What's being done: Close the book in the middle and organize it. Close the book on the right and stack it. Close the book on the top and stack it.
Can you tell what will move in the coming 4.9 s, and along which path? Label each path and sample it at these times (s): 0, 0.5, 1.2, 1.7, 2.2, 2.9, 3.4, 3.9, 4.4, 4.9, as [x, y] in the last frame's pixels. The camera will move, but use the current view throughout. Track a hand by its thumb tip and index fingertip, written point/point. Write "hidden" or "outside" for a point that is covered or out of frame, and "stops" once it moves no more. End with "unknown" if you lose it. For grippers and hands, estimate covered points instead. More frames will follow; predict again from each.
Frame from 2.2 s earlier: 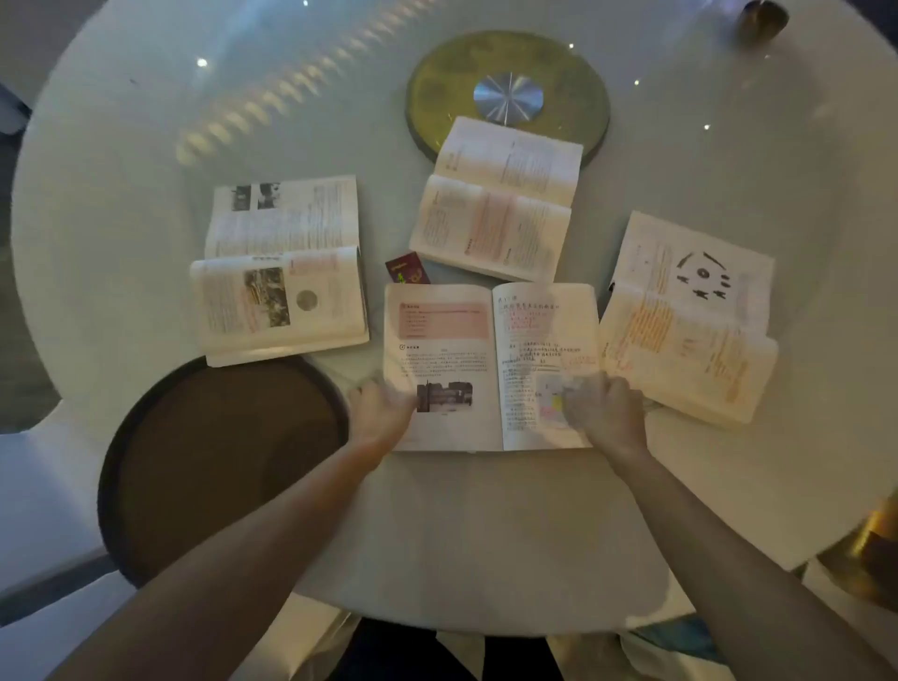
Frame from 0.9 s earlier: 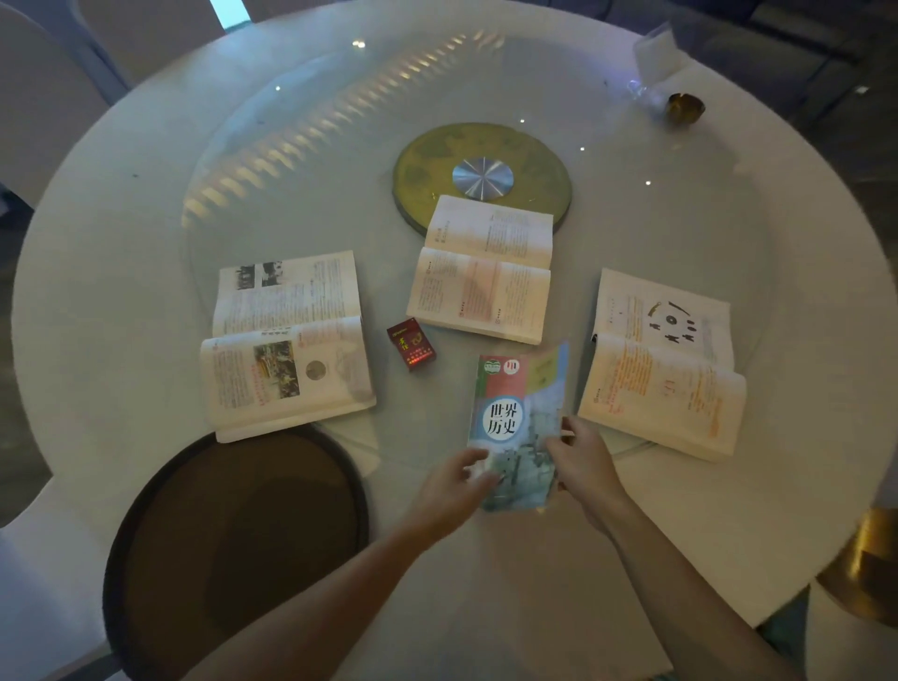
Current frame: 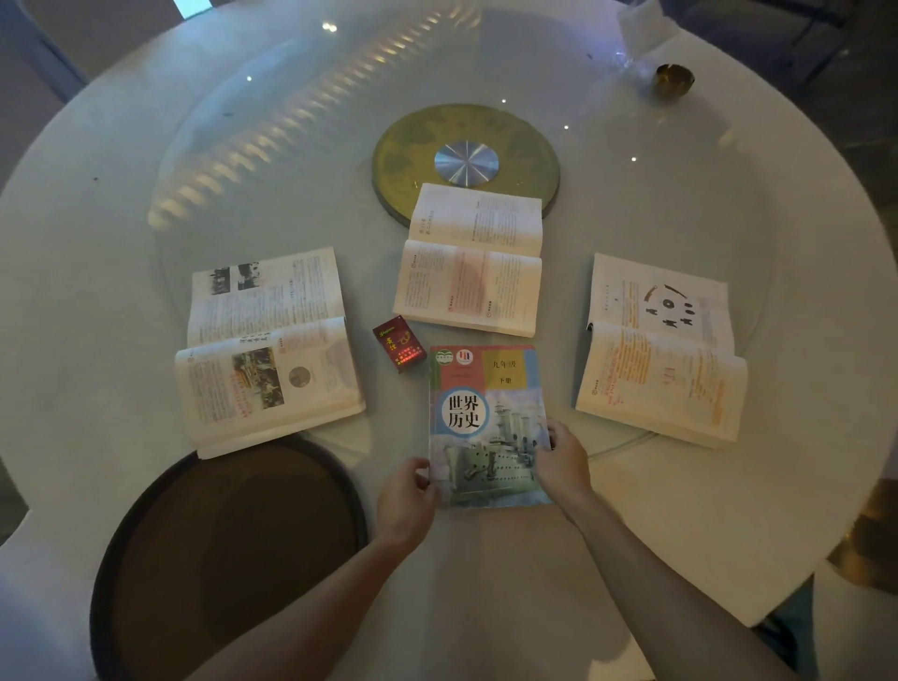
World History textbook with blue ship cover: [488, 425] [488, 423] [466, 422] [466, 422] [466, 422] [466, 422] [466, 422] hidden hidden hidden
Chinese History textbook with horse chariot cover: [661, 347] [661, 347] [666, 359] [676, 370] [644, 354] [667, 385] [565, 396] [490, 428] stops
World History book with plain tan cover: [471, 257] [471, 257] [471, 257] [471, 257] [471, 257] [471, 257] [471, 257] [471, 257] [474, 256] [490, 254]
left hand: [439, 481]/[436, 473] [523, 417]/[505, 403] [593, 384]/[589, 396] [603, 354]/[606, 372] [628, 381]/[625, 394] [623, 384]/[616, 383] [509, 398]/[510, 395] [436, 428]/[435, 423] [424, 281]/[396, 276] [434, 257]/[428, 260]
right hand: [545, 446]/[532, 430] [629, 403]/[642, 398] [736, 440]/[717, 430] [763, 411]/[767, 396] [715, 344]/[719, 342] [721, 416]/[721, 416] [626, 402]/[621, 403] [544, 440]/[556, 450] [526, 296]/[530, 301] [559, 275]/[554, 280]

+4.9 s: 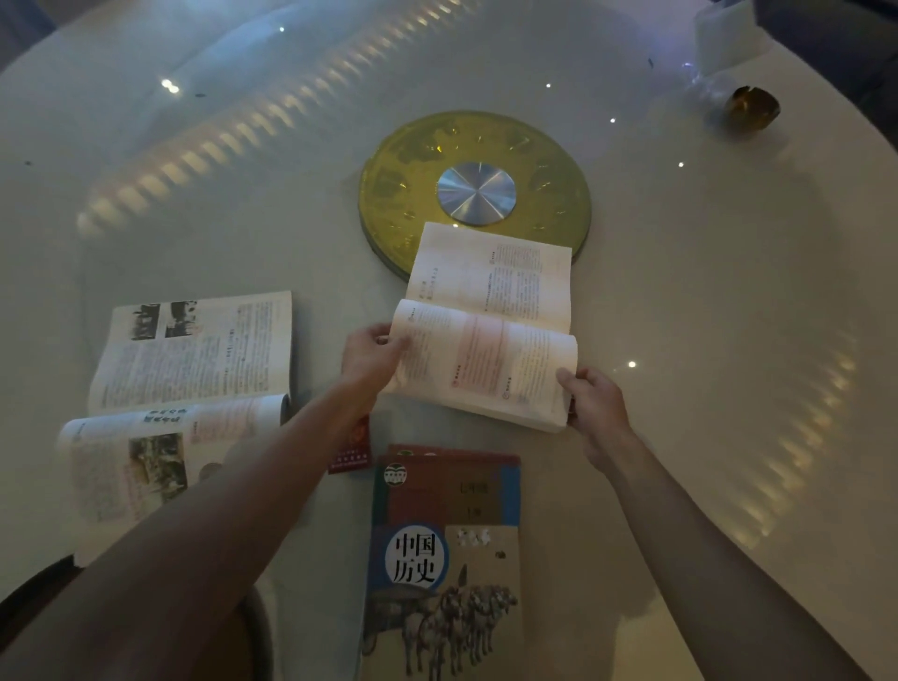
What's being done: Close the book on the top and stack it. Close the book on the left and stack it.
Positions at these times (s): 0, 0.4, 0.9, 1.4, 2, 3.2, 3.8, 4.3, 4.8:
World History book with plain tan cover: [485, 323] [575, 395] [652, 523] [637, 508] [649, 533] [448, 565] [447, 565] [463, 528] [473, 523]
left hand: [408, 334]/[403, 330] [502, 418]/[483, 389] [576, 483]/[581, 486] [601, 544]/[590, 549] [623, 541]/[603, 535] [387, 585]/[375, 559] [392, 566]/[388, 540] [408, 546]/[414, 526] [204, 474]/[203, 459]
right hand: [566, 374]/[559, 379] [675, 470]/[677, 449] [813, 613]/[756, 589] [745, 530]/[756, 515] [736, 590]/[734, 596] [511, 605]/[517, 615] [515, 592]/[524, 634] [538, 551]/[534, 578] [369, 460]/[405, 413]

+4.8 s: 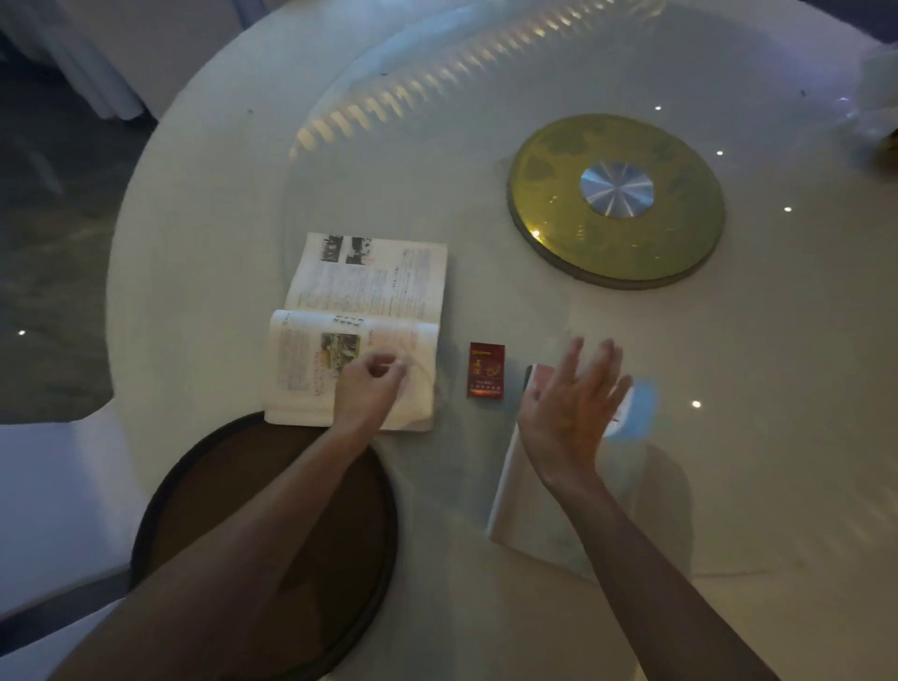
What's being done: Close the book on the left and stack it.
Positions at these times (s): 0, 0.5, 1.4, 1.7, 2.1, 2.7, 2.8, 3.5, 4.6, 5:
Chinese History textbook with golden relief cover: [359, 329] [368, 334] [403, 422] [402, 387] [401, 388] [367, 382] [368, 388] [501, 410] [572, 475] [571, 473]
left hand: [396, 363]/[389, 355] [297, 361]/[289, 368] [301, 443]/[305, 443] [289, 405]/[313, 418] [375, 440]/[378, 450] [326, 379]/[295, 359] [324, 382]/[299, 359] [465, 393]/[453, 348] [526, 463]/[528, 441] [526, 463]/[515, 447]
right hand: [526, 382]/[559, 352] [417, 375]/[428, 376] [491, 429]/[482, 429] [484, 352]/[461, 371] [427, 338]/[425, 304] [411, 378]/[415, 370] [414, 387]/[419, 381] [564, 432]/[550, 424] [634, 499]/[629, 518] [636, 498]/[629, 520]

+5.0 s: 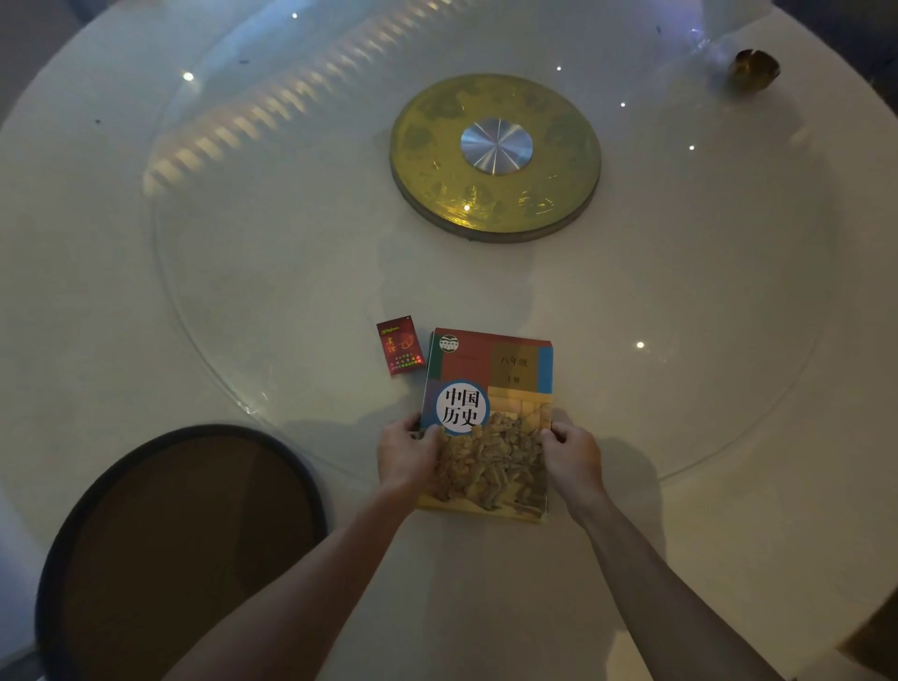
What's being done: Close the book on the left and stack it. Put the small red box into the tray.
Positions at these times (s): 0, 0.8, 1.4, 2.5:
Chinese History textbook with golden relief cover: [484, 424] [491, 393] stops
small red box: [400, 345] [400, 345] [396, 343] [233, 503]
left hand: [436, 424]/[427, 412] [445, 395]/[442, 387] [383, 354]/[376, 346] [203, 498]/[210, 487]
right hand: [547, 432]/[544, 454] [552, 402]/[547, 416] [412, 350]/[402, 353] [242, 497]/[258, 482]

